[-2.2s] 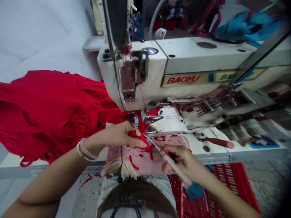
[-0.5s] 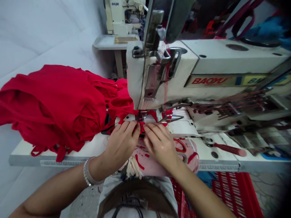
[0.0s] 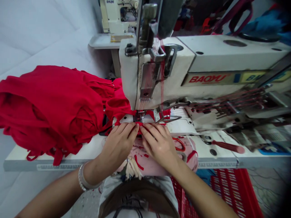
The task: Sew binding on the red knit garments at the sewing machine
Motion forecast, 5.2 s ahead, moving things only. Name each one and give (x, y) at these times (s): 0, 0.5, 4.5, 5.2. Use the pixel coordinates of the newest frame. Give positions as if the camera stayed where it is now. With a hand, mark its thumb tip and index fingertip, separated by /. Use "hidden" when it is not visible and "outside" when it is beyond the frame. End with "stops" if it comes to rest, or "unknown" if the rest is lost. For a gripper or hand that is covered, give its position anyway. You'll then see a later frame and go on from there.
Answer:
left hand: (131, 135)/(138, 126) (132, 133)/(137, 124) (121, 129)/(111, 135) (114, 137)/(115, 138)
right hand: (144, 137)/(140, 128) (143, 131)/(138, 123) (190, 146)/(186, 136) (168, 133)/(167, 128)

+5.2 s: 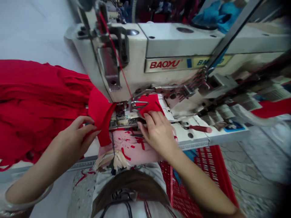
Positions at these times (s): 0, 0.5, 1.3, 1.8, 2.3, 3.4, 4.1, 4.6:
red knit garment: (123, 110) (115, 110) (124, 116) (122, 117) (121, 117) (121, 114) (125, 112) (123, 111)
left hand: (94, 132)/(97, 133) (21, 105)/(39, 107) (116, 121)/(119, 118) (113, 125)/(117, 119) (112, 128)/(118, 120) (112, 124)/(119, 117) (113, 121)/(120, 116) (114, 123)/(120, 118)
right hand: (147, 122)/(147, 118) (195, 125)/(185, 124) (128, 127)/(125, 119) (129, 127)/(123, 119) (129, 127)/(123, 120) (125, 124)/(121, 116) (127, 120)/(121, 115) (124, 124)/(120, 120)

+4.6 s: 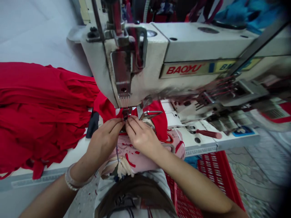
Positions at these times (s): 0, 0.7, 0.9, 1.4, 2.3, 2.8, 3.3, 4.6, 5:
red knit garment: (127, 116) (124, 110) (124, 121) (127, 124) (126, 119) (123, 116) (122, 114) hidden hidden
left hand: (118, 128)/(124, 123) (26, 124)/(41, 120) (116, 124)/(119, 122) (118, 133)/(124, 124) (118, 132)/(124, 122) (119, 130)/(125, 122) (117, 128)/(124, 120) unknown
right hand: (130, 129)/(125, 125) (173, 126)/(177, 125) (129, 134)/(125, 127) (136, 134)/(129, 128) (129, 130)/(125, 123) (129, 125)/(125, 122) (131, 125)/(125, 120) unknown

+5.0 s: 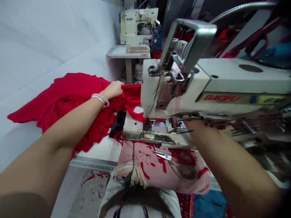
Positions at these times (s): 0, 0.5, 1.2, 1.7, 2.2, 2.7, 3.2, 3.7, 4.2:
red knit garment: hidden (152, 123) (157, 124) (155, 127) (151, 130) (148, 132) (150, 129) (150, 126) (148, 125)

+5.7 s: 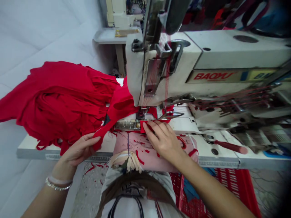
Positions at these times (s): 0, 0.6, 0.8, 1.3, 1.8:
red knit garment: (130, 110) (138, 117) (138, 120) (139, 118) (140, 114)
left hand: (99, 135)/(100, 132) (137, 127)/(141, 122) (133, 130)/(139, 121) (133, 130)/(140, 120) (134, 127)/(139, 120)
right hand: (151, 133)/(143, 125) (150, 130)/(147, 123) (148, 128)/(146, 120) (145, 131)/(142, 122) (145, 125)/(141, 119)

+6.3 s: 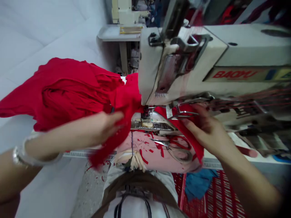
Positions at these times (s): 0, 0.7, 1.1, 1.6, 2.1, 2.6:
red knit garment: (136, 106) (145, 110) (146, 110) (152, 112) (147, 117) (148, 118)
left hand: (119, 115)/(118, 117) (122, 103)/(127, 103) (125, 113)/(120, 112) (76, 99)/(94, 95) (138, 128)/(144, 119) (140, 129)/(145, 120)

